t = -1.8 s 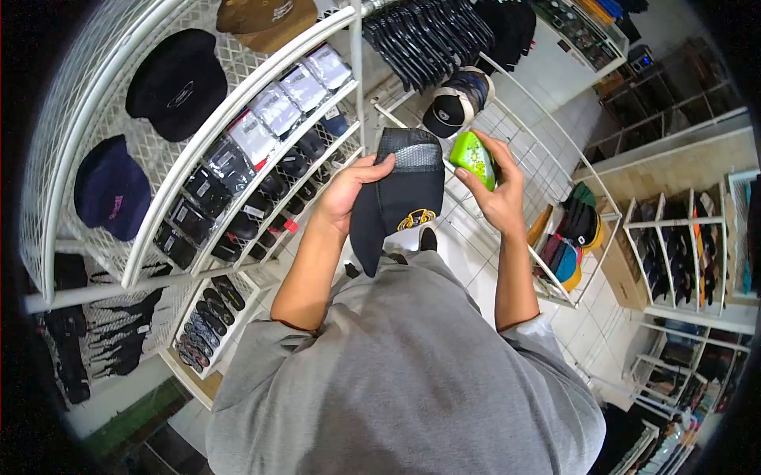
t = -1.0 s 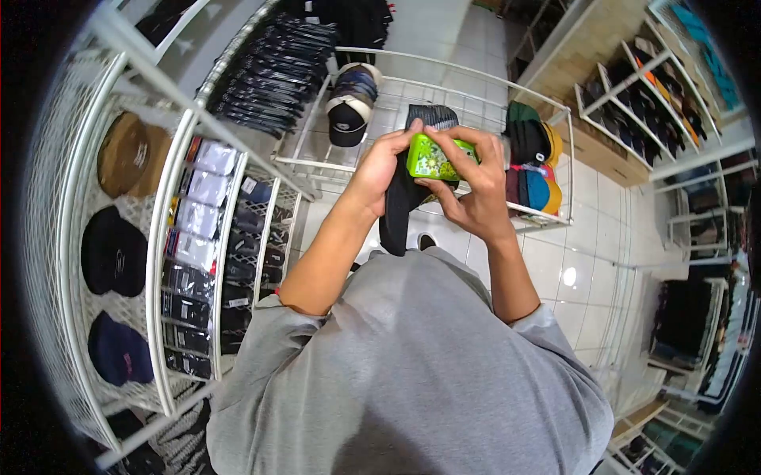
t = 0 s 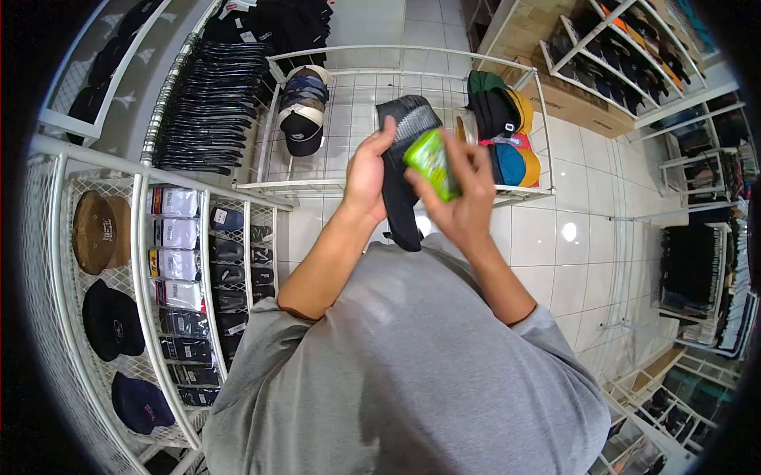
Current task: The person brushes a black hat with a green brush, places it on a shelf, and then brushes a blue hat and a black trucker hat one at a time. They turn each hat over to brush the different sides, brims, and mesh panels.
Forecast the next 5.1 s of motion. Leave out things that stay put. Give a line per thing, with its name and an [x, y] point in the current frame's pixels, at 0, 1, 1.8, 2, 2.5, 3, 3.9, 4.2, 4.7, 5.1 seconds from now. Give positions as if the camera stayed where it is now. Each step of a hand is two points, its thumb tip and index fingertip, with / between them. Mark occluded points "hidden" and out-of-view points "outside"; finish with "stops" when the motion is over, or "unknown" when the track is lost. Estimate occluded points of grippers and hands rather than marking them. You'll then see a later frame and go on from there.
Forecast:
black trucker hat with yellow logo: [407, 160] [410, 169] [430, 173] [430, 181] [418, 176] [401, 176] [375, 140] [394, 169] [407, 188] [413, 197]
green brush: [433, 165] [439, 170] [475, 127] [484, 129] [475, 118] [439, 142] [448, 171] [457, 159] [417, 133] [400, 151]
left hand: [384, 116]/[419, 121] [389, 125]/[421, 131] [390, 135]/[424, 131] [382, 141]/[419, 133] [373, 136]/[410, 130] [366, 135]/[405, 130] [314, 126]/[329, 111] [366, 196]/[367, 166] [399, 199]/[400, 176] [403, 209]/[403, 181]
right hand: [412, 176]/[443, 130] [420, 186]/[446, 135] [469, 128]/[475, 103] [477, 134]/[484, 100] [464, 121]/[476, 93] [423, 161]/[438, 108] [468, 146]/[433, 156] [453, 142]/[439, 144] [406, 150]/[403, 105] [397, 179]/[377, 129]

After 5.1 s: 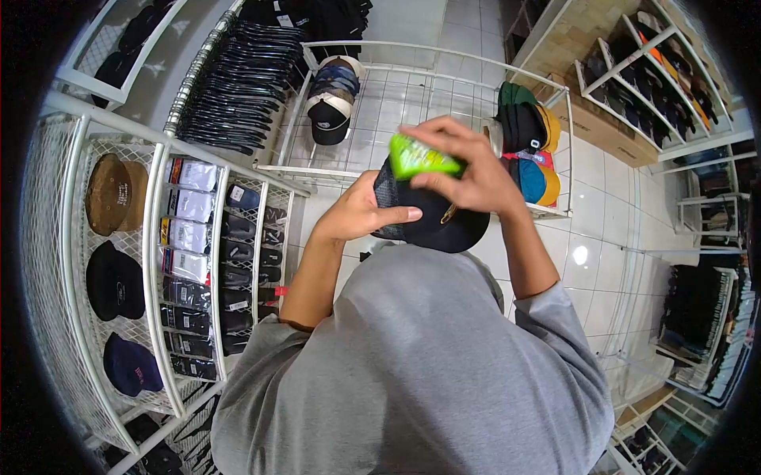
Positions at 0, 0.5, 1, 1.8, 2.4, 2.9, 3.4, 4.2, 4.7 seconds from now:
black trucker hat with yellow logo: [430, 204] [430, 198] [429, 211] [415, 184] [405, 186] [404, 190] [409, 166] [390, 170] [401, 165]
green brush: [423, 158] [443, 132] [407, 161] [441, 141] [444, 146] [433, 167] [473, 162] [443, 158] [431, 153]
left hand: [419, 214]/[423, 187] [423, 219]/[426, 191] [422, 213]/[421, 181] [406, 192]/[409, 166] [396, 191]/[400, 163] [397, 201]/[403, 174] [407, 207]/[408, 180] [378, 176]/[379, 156] [396, 184]/[399, 162]
right hand: [417, 185]/[404, 132] [433, 153]/[425, 112] [407, 186]/[386, 137] [432, 172]/[432, 115] [441, 177]/[429, 126] [433, 201]/[419, 144] [471, 176]/[465, 139] [435, 172]/[445, 130] [416, 174]/[438, 123]

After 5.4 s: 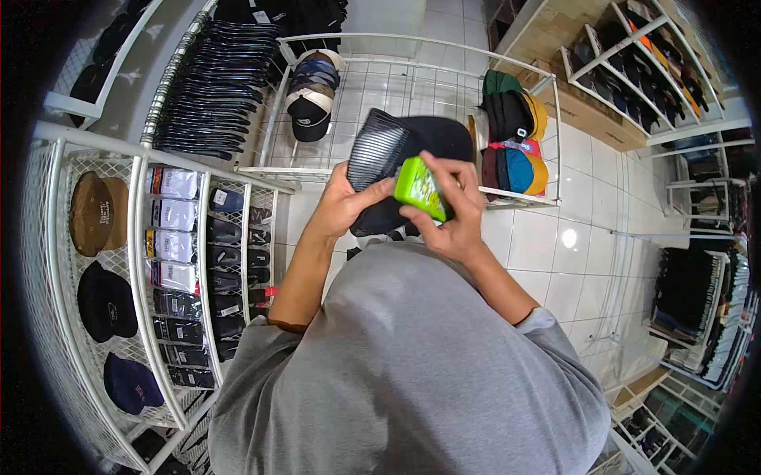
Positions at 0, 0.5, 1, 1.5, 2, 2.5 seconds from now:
black trucker hat with yellow logo: [404, 163] [412, 159] [404, 135] [414, 196] [411, 193] [412, 178]
green brush: [420, 189] [461, 169] [457, 169] [439, 148] [454, 145] [442, 156]
left hand: [391, 181]/[394, 163] [390, 168]/[394, 147] [353, 153]/[366, 129] [420, 206]/[422, 190] [407, 177]/[414, 174] [402, 165]/[410, 163]
right hand: [405, 205]/[427, 151] [445, 179]/[475, 139] [441, 180]/[468, 137] [430, 165]/[447, 112] [434, 165]/[456, 119] [427, 174]/[448, 131]

